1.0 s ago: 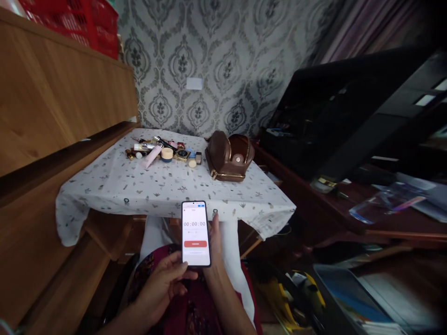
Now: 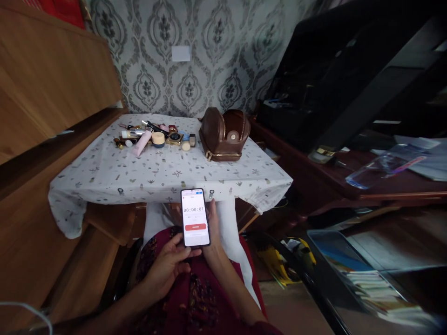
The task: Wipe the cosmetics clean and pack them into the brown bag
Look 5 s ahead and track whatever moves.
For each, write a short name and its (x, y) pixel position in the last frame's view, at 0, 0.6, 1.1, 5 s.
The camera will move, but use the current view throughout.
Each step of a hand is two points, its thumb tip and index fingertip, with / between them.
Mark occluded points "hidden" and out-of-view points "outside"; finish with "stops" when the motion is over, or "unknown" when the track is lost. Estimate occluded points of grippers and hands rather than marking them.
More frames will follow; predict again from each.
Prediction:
smartphone: (195, 217) (193, 217) (189, 212) (50, 165)
right hand: (210, 198)/(190, 197) (208, 198)/(189, 198) (207, 199)/(191, 201) (219, 195)/(201, 195)

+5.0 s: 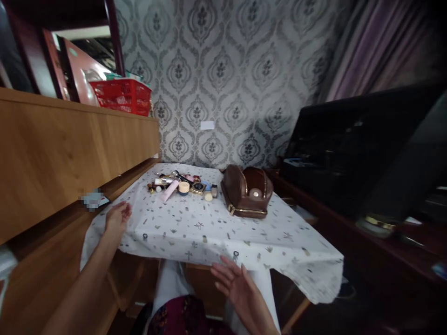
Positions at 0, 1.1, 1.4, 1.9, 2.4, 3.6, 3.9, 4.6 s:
pale pink tube: (169, 191) (169, 191) (169, 191) (169, 191) hidden (157, 178) (159, 178) (163, 176)
gold square compact with black center: (198, 188) (198, 188) (198, 188) (202, 183) (204, 169) stops
dark jar with beige lid: (184, 187) (184, 187) (184, 187) (182, 184) (180, 181) hidden hidden (171, 173)
right hand: (242, 263)/(221, 258) (271, 187)/(267, 189) (276, 185)/(275, 185) (217, 196)/(216, 189) (212, 199)/(211, 192) stops

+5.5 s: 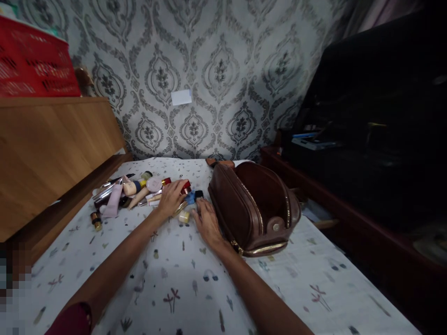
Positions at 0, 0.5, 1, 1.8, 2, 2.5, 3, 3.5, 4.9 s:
red faceted jar: (185, 187) (190, 200) (183, 202) (183, 202) (183, 202) (183, 202) (183, 202) (192, 212) (167, 232)
blue cloth: (191, 197) (191, 197) (191, 197) (191, 197) (191, 197) (191, 197) (173, 176) (188, 201) (159, 223)
small red and gold box: (166, 181) (166, 181) (166, 181) (165, 170) (167, 170) (166, 172) (165, 173) stops
left hand: (187, 193)/(188, 181) (184, 207)/(187, 194) (170, 199)/(181, 190) (168, 170)/(166, 165) (168, 172)/(165, 167) (181, 184)/(183, 181) (171, 180)/(173, 179) (190, 208)/(193, 195) (163, 224)/(168, 216)
right hand: (194, 210)/(195, 199) (191, 210)/(195, 195) (191, 214)/(192, 197) (192, 214)/(193, 199) (192, 214)/(193, 199) (191, 214)/(192, 199) (192, 214)/(193, 200) (188, 217)/(192, 209) (162, 238)/(169, 219)

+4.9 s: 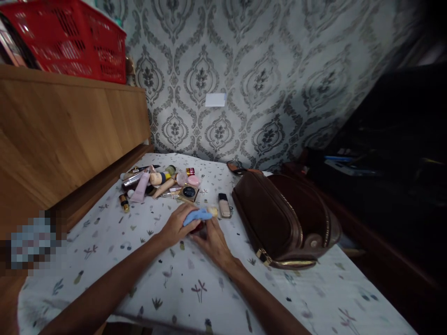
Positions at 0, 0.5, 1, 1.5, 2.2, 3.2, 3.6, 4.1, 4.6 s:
red faceted jar: (199, 227) (200, 223) (200, 226) (203, 225) (207, 225) (207, 225) (209, 225) (204, 225) (204, 225)
blue cloth: (197, 217) (197, 211) (190, 216) (183, 232) (191, 227) (191, 222) (195, 227) (191, 222) (190, 224)
left hand: (199, 219)/(201, 212) (195, 208)/(198, 212) (190, 210)/(187, 222) (185, 233)/(183, 231) (195, 232)/(194, 226) (201, 230)/(191, 227) (206, 245)/(198, 225) (203, 235)/(194, 225) (200, 234)/(191, 226)
right hand: (190, 232)/(197, 215) (193, 230)/(199, 213) (195, 234)/(200, 210) (195, 234)/(204, 216) (202, 232)/(205, 214) (202, 234)/(207, 214) (202, 231)/(207, 215) (203, 235)/(205, 214) (200, 236)/(205, 215)

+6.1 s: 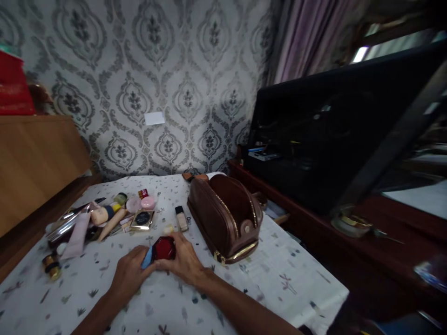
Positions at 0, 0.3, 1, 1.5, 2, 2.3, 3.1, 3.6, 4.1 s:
brown leather bag: (224, 216) (224, 216) (224, 216) (224, 216) (230, 228) (222, 221) (221, 219) (221, 218) (220, 226)
red faceted jar: (164, 248) (165, 247) (180, 221) (205, 210) (233, 191) (229, 192) (210, 198) (203, 196) (202, 198)
blue cloth: (147, 258) (148, 260) (158, 232) (183, 218) hidden hidden hidden hidden hidden
left hand: (158, 259)/(152, 258) (158, 262)/(155, 257) (168, 229)/(165, 229) (187, 205)/(189, 205) (203, 210)/(219, 204) (189, 217)/(202, 215) (188, 219)/(201, 217) (190, 218)/(202, 218) (191, 214)/(201, 216)
right hand: (154, 266)/(163, 239) (157, 264)/(166, 237) (168, 232)/(182, 213) (194, 217)/(206, 199) (226, 189)/(233, 187) (221, 195)/(231, 189) (206, 205)/(212, 192) (200, 202)/(207, 190) (198, 202)/(207, 193)

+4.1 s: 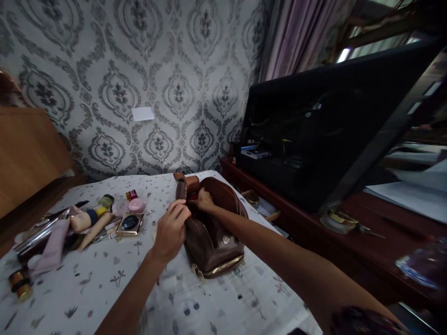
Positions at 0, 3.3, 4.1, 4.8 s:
left hand: (181, 217)/(192, 220) (162, 237)/(172, 220) (133, 228)/(124, 218) (125, 230)/(125, 221)

